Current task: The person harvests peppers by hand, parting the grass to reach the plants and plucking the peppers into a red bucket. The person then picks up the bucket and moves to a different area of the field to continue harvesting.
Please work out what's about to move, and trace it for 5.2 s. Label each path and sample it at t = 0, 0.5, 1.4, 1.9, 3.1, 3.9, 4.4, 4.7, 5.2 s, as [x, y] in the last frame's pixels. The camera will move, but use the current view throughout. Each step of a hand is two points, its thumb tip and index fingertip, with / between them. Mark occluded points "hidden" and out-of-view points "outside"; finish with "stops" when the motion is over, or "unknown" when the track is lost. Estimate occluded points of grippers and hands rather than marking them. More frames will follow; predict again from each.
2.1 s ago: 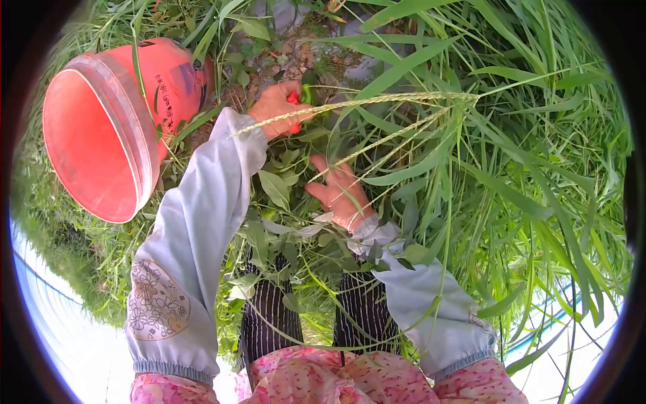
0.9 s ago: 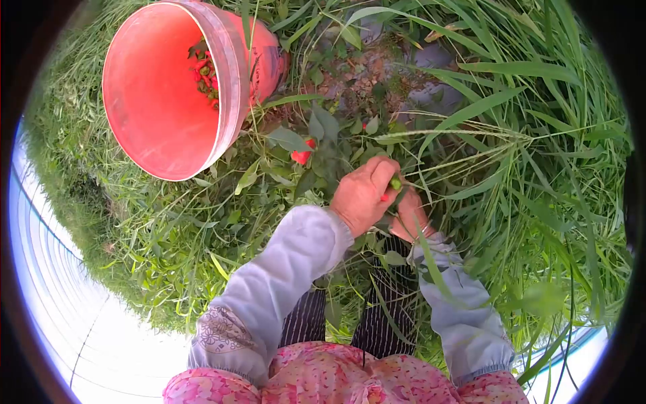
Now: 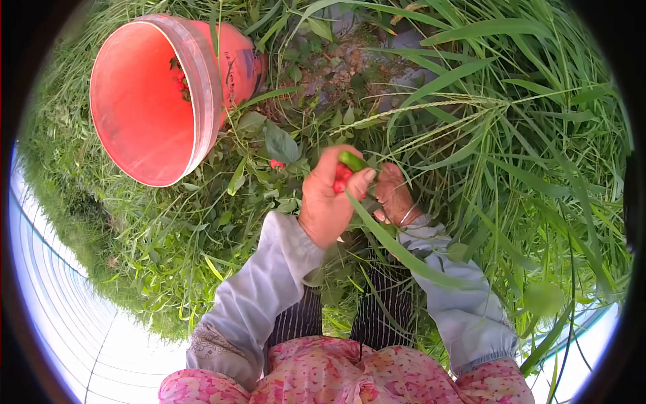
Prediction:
handful of red and green peppers: [345, 171] [340, 164] [101, 115] hidden hidden hidden hidden hidden hidden
left hand: [368, 177]/[358, 163] [359, 163]/[352, 154] [117, 106]/[99, 86] [278, 169]/[289, 149] [225, 212]/[240, 203] [340, 194]/[345, 189] [339, 194]/[339, 191] [336, 194]/[339, 191] [325, 188]/[329, 185]
right hand: [369, 198]/[361, 181] [357, 199]/[351, 157] [368, 207]/[356, 183] [364, 197]/[361, 179] [344, 200]/[333, 188] [362, 273]/[360, 255] [364, 117]/[371, 106] [364, 127]/[369, 124] [355, 143]/[352, 136]

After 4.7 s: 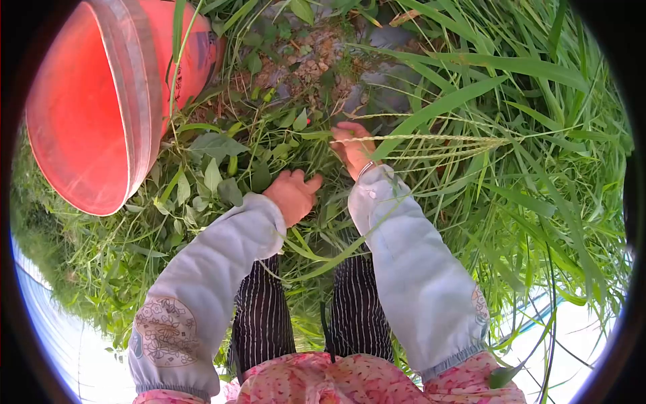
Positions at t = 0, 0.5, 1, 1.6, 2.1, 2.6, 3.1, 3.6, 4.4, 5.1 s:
left hand: [301, 205]/[304, 201] [290, 201]/[294, 196] [283, 202]/[293, 193] [294, 199]/[299, 193] [301, 202]/[308, 194] [314, 202]/[317, 197] [314, 199]/[321, 189] [316, 202]/[321, 196] [425, 276]/[442, 257] unknown
right hand: [333, 129]/[338, 124] [322, 146]/[318, 138] [310, 142]/[315, 130] [324, 169]/[328, 166] [513, 98]/[522, 82] [535, 112]/[528, 96] [495, 188]/[495, 171] [509, 197]/[505, 173] [469, 243]/[475, 210] outside

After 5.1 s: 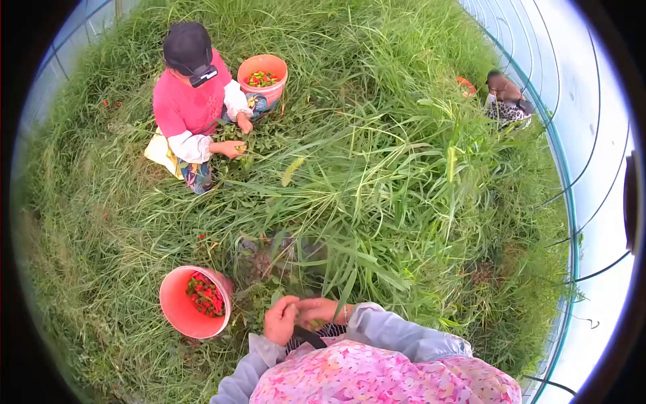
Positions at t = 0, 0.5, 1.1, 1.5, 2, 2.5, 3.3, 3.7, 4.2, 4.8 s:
left hand: [294, 308]/[298, 302] [288, 322]/[281, 312] [231, 327]/[225, 323] [201, 331]/[200, 331] [216, 345]/[218, 345] [212, 337]/[212, 339] [208, 327]/[210, 325] [203, 324]/[207, 325] [202, 316]/[208, 317] [211, 340]/[212, 340]
right hand: [303, 318]/[291, 311] [281, 309]/[271, 304] [267, 332]/[264, 324] [305, 327]/[304, 322] [332, 325]/[331, 320] [342, 338]/[342, 332] [351, 339]/[353, 333] [351, 340]/[351, 336] [344, 340]/[344, 335] [346, 334]/[345, 328]

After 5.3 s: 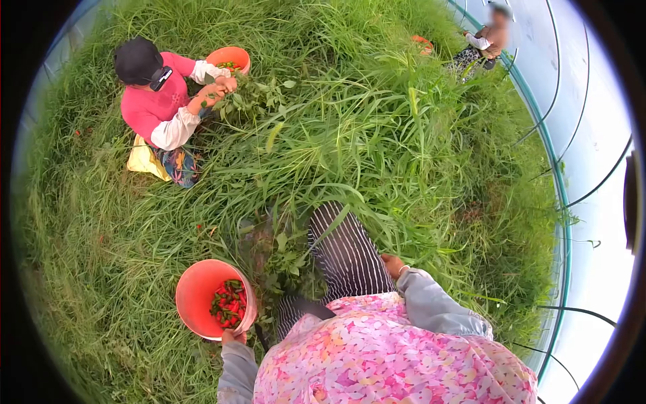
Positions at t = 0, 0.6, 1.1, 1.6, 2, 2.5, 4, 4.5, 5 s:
red plastic bucket: [216, 300] [221, 294] [237, 254] [252, 207] [236, 190] [226, 182] [236, 233] [237, 222] [237, 223]
left hand: [231, 329]/[232, 327] [235, 327]/[233, 326] [247, 294]/[242, 291] [241, 250]/[234, 245] [224, 227]/[222, 227] [219, 221]/[213, 218] [236, 273]/[232, 271] [236, 259]/[231, 261] [238, 260]/[233, 260]
right hand: [373, 261]/[374, 259] [330, 169]/[328, 171] [323, 123]/[315, 117] [392, 170]/[390, 171] [392, 177]/[390, 179] [394, 169]/[392, 170] [370, 164]/[366, 160] [338, 125]/[330, 119] [332, 171]/[322, 163]

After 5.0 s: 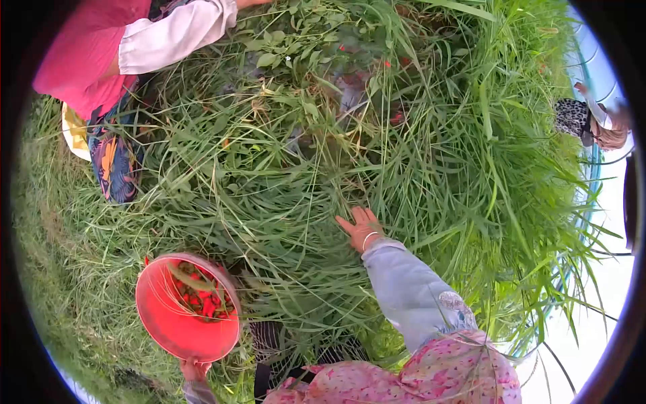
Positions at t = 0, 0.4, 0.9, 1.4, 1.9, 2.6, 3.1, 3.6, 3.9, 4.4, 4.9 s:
red plastic bucket: [189, 307] [188, 306] [175, 322] [158, 327] [165, 300] [240, 208] [371, 94] [380, 66] [377, 59] [393, 9] [313, 6]
left hand: [195, 357]/[188, 344] [194, 356]/[187, 344] [181, 373]/[179, 364] [166, 381]/[164, 374] [166, 371]/[162, 367] [204, 361]/[200, 336] [320, 161]/[302, 158] [346, 96]/[329, 106] [339, 85]/[333, 94] [355, 15]/[348, 27] [297, 39]/[293, 46]
right hand: [350, 237]/[339, 213] [361, 242]/[355, 223] [390, 313]/[392, 298] [381, 301]/[382, 296] [392, 255]/[384, 252] [458, 190]/[453, 187] [468, 185]/[458, 181] [471, 177]/[462, 173] [481, 179]/[473, 175] [484, 182]/[476, 178] [490, 195]/[482, 191]

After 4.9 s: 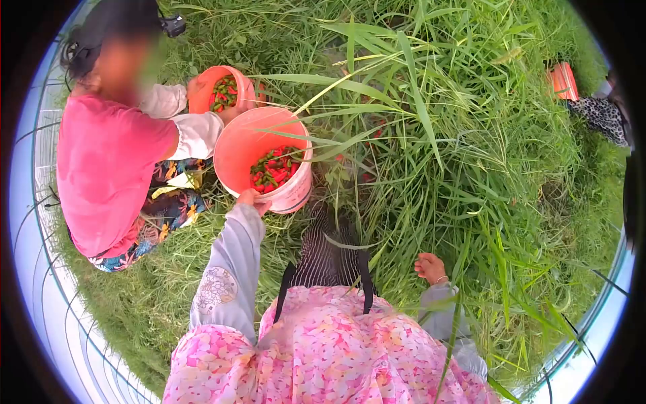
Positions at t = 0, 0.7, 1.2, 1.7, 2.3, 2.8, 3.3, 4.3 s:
red plastic bucket: [264, 160] [271, 164] [281, 163] [279, 165] [297, 150] [367, 45] [349, 29] [344, 44]
left hand: [257, 193]/[259, 192] [265, 204]/[268, 203] [272, 203]/[274, 203] [269, 205]/[270, 203] [269, 190]/[272, 191] [318, 57]/[316, 57] [325, 50]/[327, 49] [330, 62]/[328, 67]
right hand: [421, 260]/[419, 255] [365, 204]/[365, 199] [366, 113]/[366, 101] [484, 134]/[491, 113] [504, 185]/[505, 181] [503, 182]/[504, 179] [499, 178]/[499, 176] [477, 39]/[480, 28]

